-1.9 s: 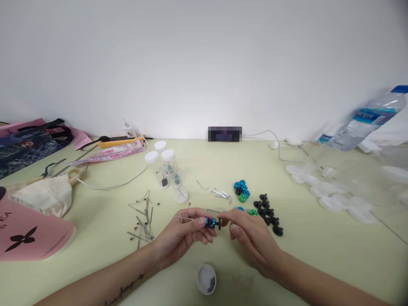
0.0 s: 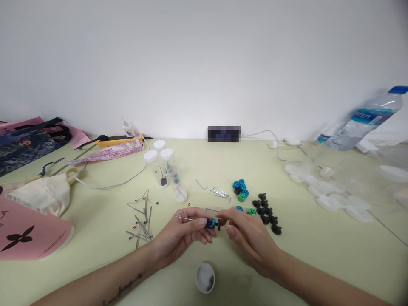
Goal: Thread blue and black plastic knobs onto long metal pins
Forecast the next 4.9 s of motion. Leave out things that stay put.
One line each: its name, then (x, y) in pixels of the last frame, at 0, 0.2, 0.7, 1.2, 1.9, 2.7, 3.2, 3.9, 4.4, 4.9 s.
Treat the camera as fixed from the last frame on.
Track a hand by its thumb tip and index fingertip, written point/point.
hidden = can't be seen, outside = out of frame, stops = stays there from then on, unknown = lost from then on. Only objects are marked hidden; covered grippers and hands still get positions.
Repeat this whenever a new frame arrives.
left hand: (206, 221)/(211, 223) (206, 221)/(211, 223) (206, 221)/(211, 223) (206, 220)/(211, 223) (206, 220)/(211, 223) (206, 220)/(211, 222) (207, 221)/(212, 222) (207, 221)/(213, 223) (210, 228)/(215, 227) (214, 238)/(216, 229)
right hand: (228, 226)/(218, 223) (228, 228)/(217, 224) (228, 227)/(218, 224) (228, 227)/(217, 220) (229, 229)/(217, 220) (228, 225)/(219, 228) (228, 226)/(218, 219) (220, 236)/(213, 222) (220, 237)/(212, 224) (221, 240)/(214, 228)

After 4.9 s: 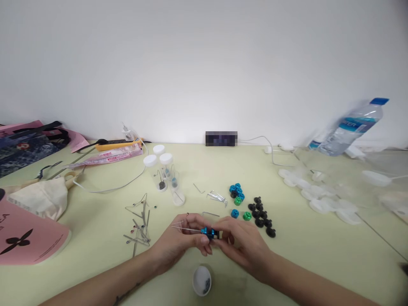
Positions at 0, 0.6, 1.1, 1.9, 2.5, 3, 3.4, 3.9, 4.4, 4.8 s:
left hand: (210, 240)/(212, 231) (209, 238)/(208, 238) (208, 243)/(210, 238) (205, 230)/(208, 231) (204, 227)/(208, 229) (209, 238)/(211, 234) (208, 234)/(210, 233) (208, 235)/(209, 235) (208, 233)/(209, 231) (208, 236)/(210, 234)
right hand: (217, 242)/(210, 230) (216, 249)/(210, 236) (217, 251)/(211, 236) (228, 240)/(214, 228) (228, 237)/(215, 225) (216, 240)/(223, 245) (219, 238)/(217, 236) (217, 238)/(218, 236) (218, 237)/(217, 231) (219, 239)/(219, 239)

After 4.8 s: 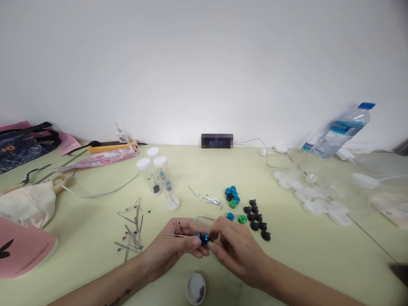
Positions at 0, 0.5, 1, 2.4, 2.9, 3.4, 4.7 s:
left hand: (202, 242)/(204, 239) (201, 238)/(203, 237) (201, 239)/(204, 237) (201, 238)/(204, 235) (201, 239)/(205, 235) (201, 239)/(204, 235) (200, 238)/(204, 231)
right hand: (213, 245)/(214, 244) (212, 243)/(211, 239) (211, 244)/(210, 240) (222, 236)/(210, 232) (224, 237)/(210, 232) (225, 238)/(210, 231) (225, 237)/(209, 225)

